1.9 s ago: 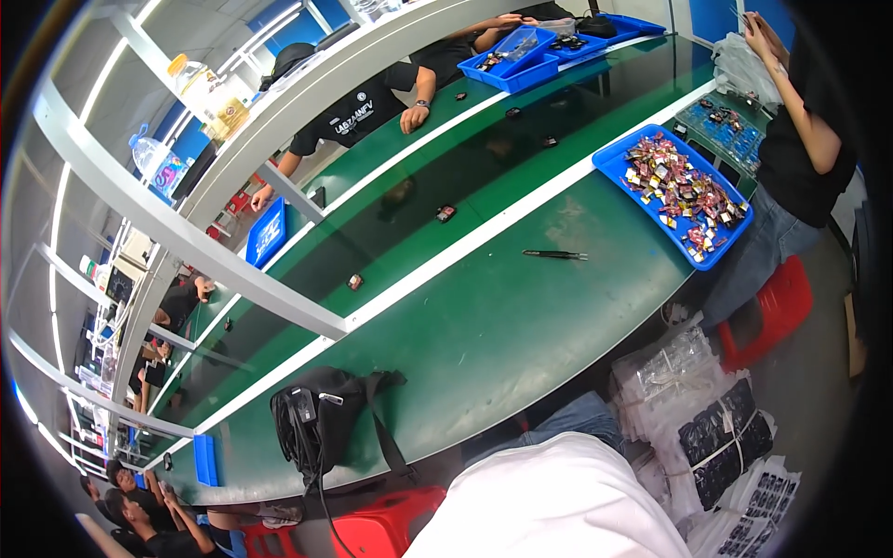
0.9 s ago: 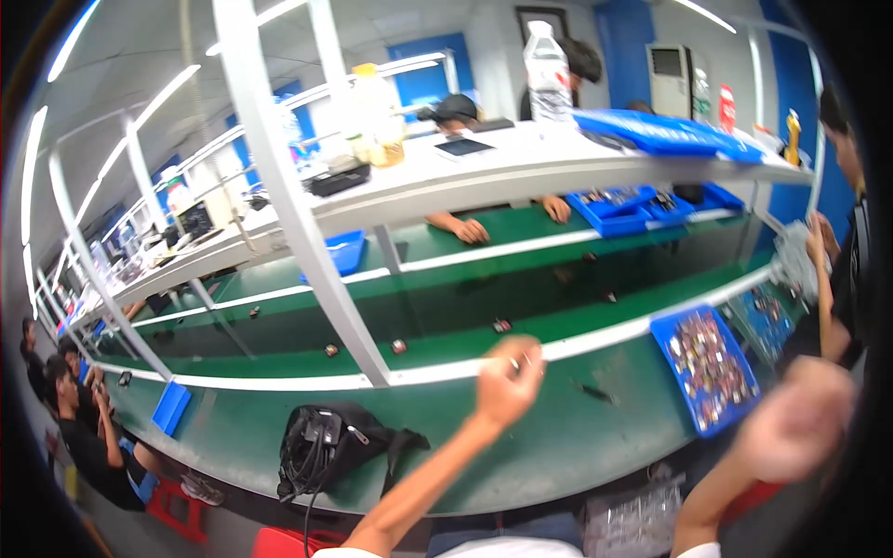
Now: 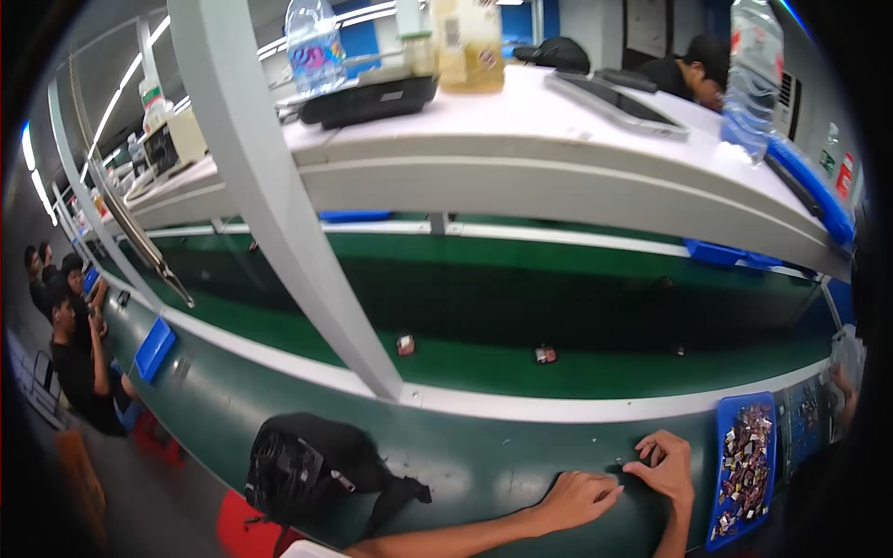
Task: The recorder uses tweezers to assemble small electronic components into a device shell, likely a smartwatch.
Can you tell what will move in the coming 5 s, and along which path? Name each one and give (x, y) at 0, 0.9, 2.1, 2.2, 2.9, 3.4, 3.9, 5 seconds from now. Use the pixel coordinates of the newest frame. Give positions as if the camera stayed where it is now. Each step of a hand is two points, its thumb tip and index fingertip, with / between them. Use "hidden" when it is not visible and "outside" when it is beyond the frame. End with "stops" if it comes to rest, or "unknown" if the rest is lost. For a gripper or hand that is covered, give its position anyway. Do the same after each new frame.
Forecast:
black tweezers: (643, 462) (659, 447) (688, 434) (689, 435) (687, 436) (686, 438) (687, 448) (713, 423)
left hand: (618, 488)/(602, 494) (612, 488)/(595, 498) (630, 494)/(619, 498) (631, 494)/(619, 498) (641, 490)/(630, 492) (639, 492)/(627, 495) (634, 491)/(623, 495) (631, 492)/(619, 496)
right hand: (628, 464)/(643, 450) (644, 439)/(656, 429) (693, 423)/(681, 431) (694, 422)/(680, 431) (688, 412)/(676, 430) (701, 414)/(678, 436) (705, 416)/(683, 444) (697, 421)/(697, 412)

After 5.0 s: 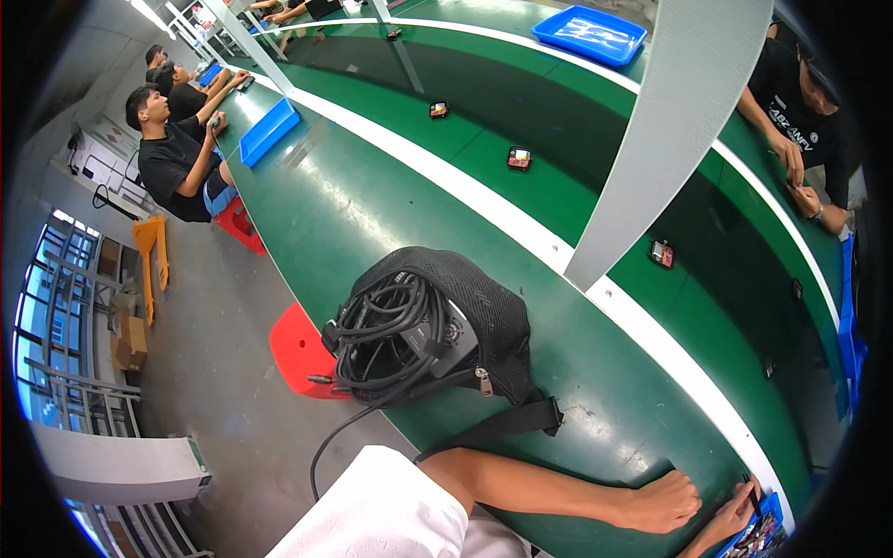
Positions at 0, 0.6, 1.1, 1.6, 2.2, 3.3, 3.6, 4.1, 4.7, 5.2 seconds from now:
right hand: (751, 486)/(754, 478) (753, 489)/(753, 478) (758, 488)/(737, 488) (750, 488)/(750, 479) (750, 485)/(725, 497) (749, 484)/(723, 504) (749, 486)/(725, 503) (749, 487)/(725, 503) (761, 502)/(743, 496) (754, 491)/(752, 485)

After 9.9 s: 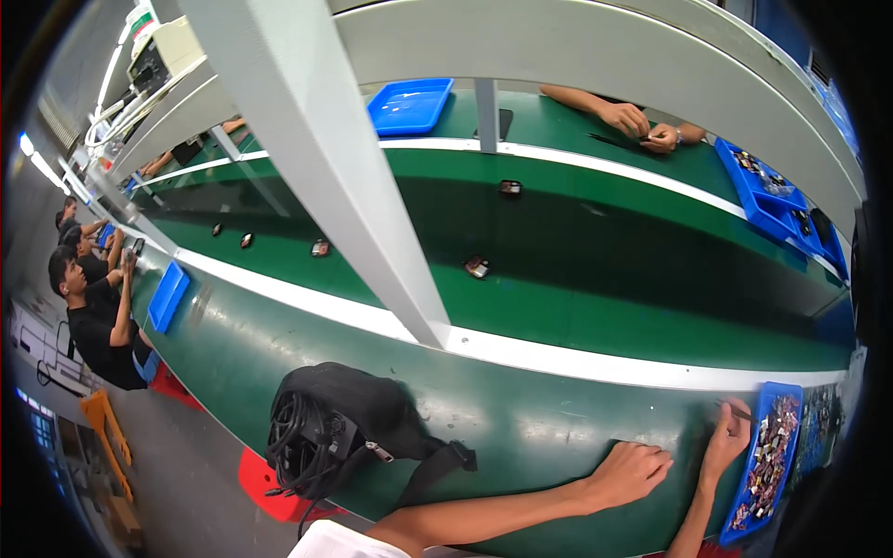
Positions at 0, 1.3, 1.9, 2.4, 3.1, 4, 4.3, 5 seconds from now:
black tweezers: (738, 412) (726, 408) (737, 411) (736, 404) (729, 393) (686, 388) stops
right hand: (724, 404)/(724, 404) (716, 405)/(721, 402) (729, 406)/(732, 403) (728, 399)/(732, 396) (724, 386)/(723, 385) (674, 382)/(677, 380) (668, 387)/(672, 390) (669, 385)/(674, 386)

